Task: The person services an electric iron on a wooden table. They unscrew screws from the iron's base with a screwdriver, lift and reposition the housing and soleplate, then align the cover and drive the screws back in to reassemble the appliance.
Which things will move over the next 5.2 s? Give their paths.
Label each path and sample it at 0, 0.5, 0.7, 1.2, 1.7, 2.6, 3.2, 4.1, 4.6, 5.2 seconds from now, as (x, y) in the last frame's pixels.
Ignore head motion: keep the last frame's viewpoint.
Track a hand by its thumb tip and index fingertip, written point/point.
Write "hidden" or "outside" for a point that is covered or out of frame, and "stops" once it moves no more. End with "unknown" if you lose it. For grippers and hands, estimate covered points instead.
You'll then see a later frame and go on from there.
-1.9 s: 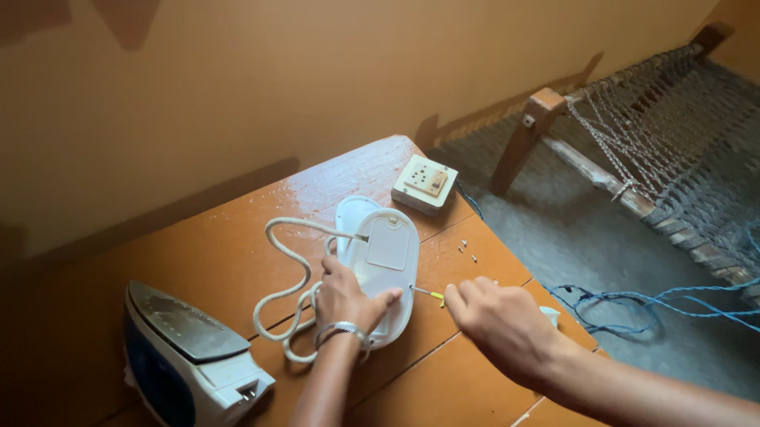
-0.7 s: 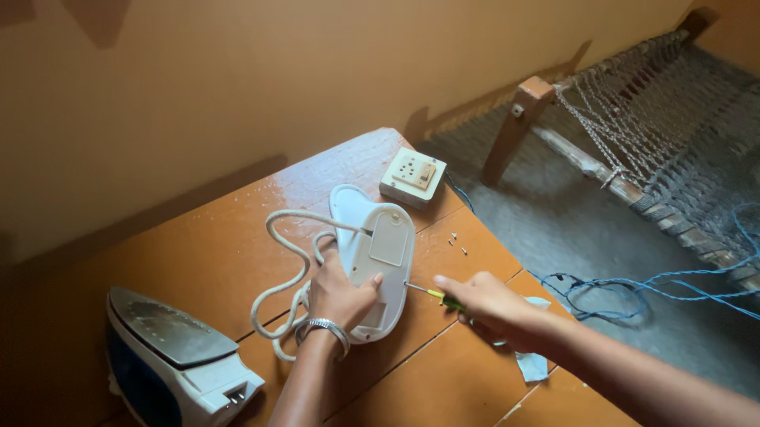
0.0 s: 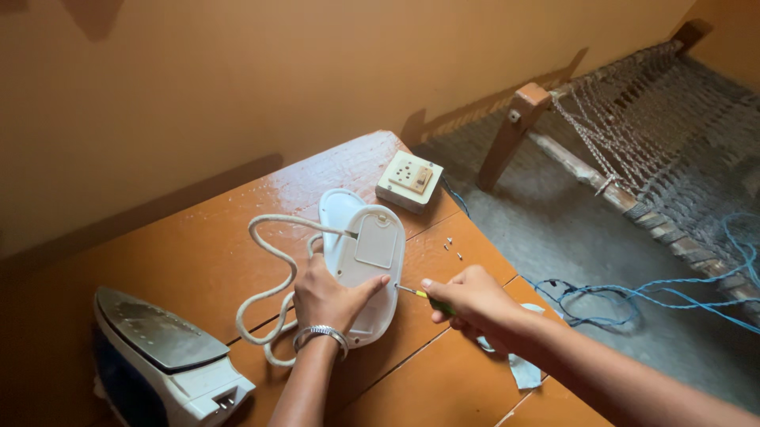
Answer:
green and yellow screwdriver: (430, 298) (422, 296) (430, 293) (417, 292) (427, 299) (419, 290) (420, 294) (429, 340) (428, 350) (428, 350)
small metal screw: hidden hidden hidden hidden hidden hidden hidden (439, 291) (440, 288) (347, 268)
left hand: (386, 280)/(333, 252) (384, 280)/(334, 257) (387, 280)/(335, 263) (387, 281)/(330, 255) (390, 281)/(337, 266) (388, 279)/(334, 263) (385, 280)/(325, 245) (357, 276)/(320, 264) (363, 278)/(341, 261) (368, 278)/(348, 261)
right hand: (421, 288)/(445, 310) (438, 316)/(449, 314) (434, 283)/(450, 312) (436, 312)/(452, 306) (422, 305)/(452, 289) (454, 312)/(450, 296) (447, 318)/(445, 296) (432, 349)/(448, 335) (446, 294)/(443, 293) (354, 268)/(353, 265)

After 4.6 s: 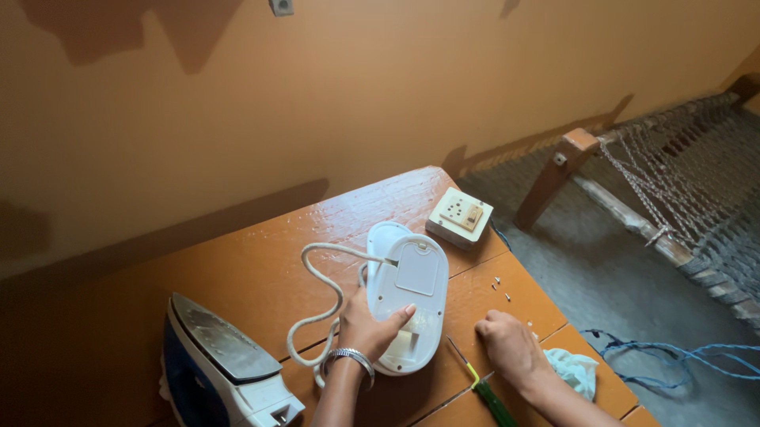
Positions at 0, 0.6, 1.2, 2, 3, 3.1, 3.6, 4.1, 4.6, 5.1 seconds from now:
green and yellow screwdriver: (480, 385) (480, 385) (480, 385) (480, 385) (480, 385) (480, 385) (483, 370) (424, 307) stops
small metal screw: (481, 326) (392, 298) (379, 298) (367, 303) (373, 334) stops
right hand: (487, 333)/(483, 332) (402, 298)/(400, 295) (393, 298)/(393, 291) (379, 295)/(383, 287) (395, 286)/(394, 286) (424, 289)/(422, 291) (481, 373)/(497, 361) (434, 312)/(431, 293) (433, 314)/(427, 297) (438, 313)/(447, 312)

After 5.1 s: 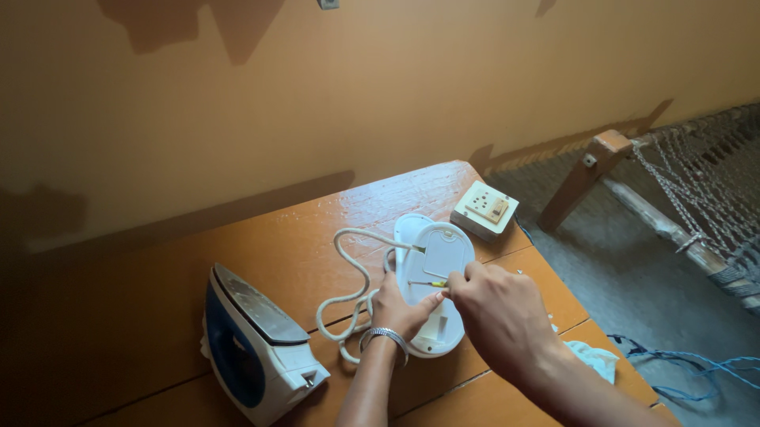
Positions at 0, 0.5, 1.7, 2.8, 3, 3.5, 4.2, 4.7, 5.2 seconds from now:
green and yellow screwdriver: (449, 285) (449, 282) (452, 278) (454, 284) (454, 280) (456, 286) (460, 285) (463, 295) (463, 294)
right hand: (460, 298)/(469, 296) (475, 296)/(469, 284) (473, 286)/(475, 279) (470, 289)/(465, 275) (447, 282)/(477, 288) (452, 291)/(468, 282) (460, 292)/(483, 286) (467, 302)/(477, 286) (478, 303)/(479, 283)

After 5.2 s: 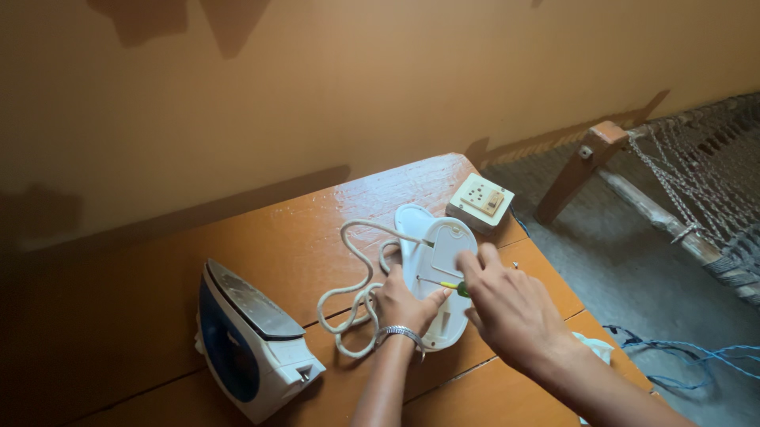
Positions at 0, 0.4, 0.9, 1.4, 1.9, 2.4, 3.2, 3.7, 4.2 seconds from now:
green and yellow screwdriver: (457, 287) (453, 284) (452, 280) (450, 283) (455, 287) (448, 281) (447, 280) (456, 291) (443, 297)
left hand: (449, 293)/(412, 275) (447, 292)/(409, 275) (449, 293)/(412, 277) (446, 294)/(410, 278) (444, 295)/(406, 276) (443, 293)/(404, 277) (443, 296)/(403, 279) (445, 299)/(405, 276) (430, 302)/(397, 263)
right hand: (473, 296)/(475, 275) (449, 281)/(482, 292) (467, 290)/(473, 286) (483, 301)/(471, 280) (446, 292)/(472, 282) (459, 292)/(472, 288) (454, 294)/(466, 286) (452, 297)/(468, 269) (435, 298)/(451, 314)

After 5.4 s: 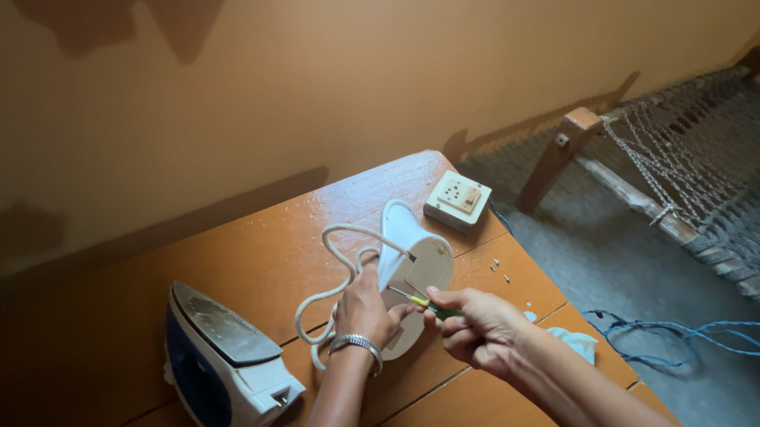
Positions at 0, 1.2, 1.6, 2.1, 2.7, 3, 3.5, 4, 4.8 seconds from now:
white plastic iron base with cord: (411, 282) (407, 282) (407, 281) (407, 280) (405, 280) (403, 280) (391, 273) (387, 289) (382, 317)
green and yellow screwdriver: (430, 306) (418, 307) (413, 310) (414, 310) (406, 304) (410, 297) (461, 274) (474, 339) (494, 368)
left hand: (412, 310)/(372, 261) (402, 306)/(368, 253) (402, 306)/(379, 265) (400, 305)/(375, 258) (396, 309)/(373, 257) (396, 303)/(372, 260) (406, 300)/(350, 242) (405, 328)/(352, 245) (426, 353)/(381, 232)
right hand: (425, 294)/(430, 320) (417, 311)/(427, 310) (420, 335)/(418, 319) (409, 292)/(405, 310) (397, 316)/(406, 311) (408, 282)/(408, 298) (463, 257)/(448, 277) (465, 342)/(476, 332) (490, 314)/(492, 311)

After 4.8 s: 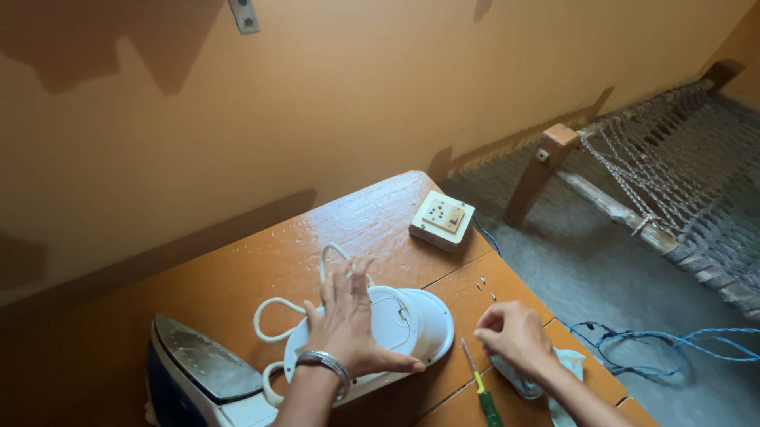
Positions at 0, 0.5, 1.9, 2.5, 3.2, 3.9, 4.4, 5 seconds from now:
green and yellow screwdriver: (482, 393) (482, 393) (482, 393) (482, 393) (482, 393) (489, 375) (477, 306) (474, 306)
small metal screw: (493, 297) (494, 298) (450, 317) stops
left hand: (417, 377)/(367, 255) (405, 381)/(392, 286) (409, 381)/(397, 285) (407, 379)/(395, 284) (409, 377)/(396, 284) (409, 375)/(398, 278) stops
right hand: (481, 332)/(482, 328) (497, 298)/(497, 290) (456, 315)/(458, 316) (454, 316)/(456, 317) (453, 313)/(457, 317) (488, 374)/(495, 359) (494, 300)/(483, 288) (498, 298)/(483, 293)

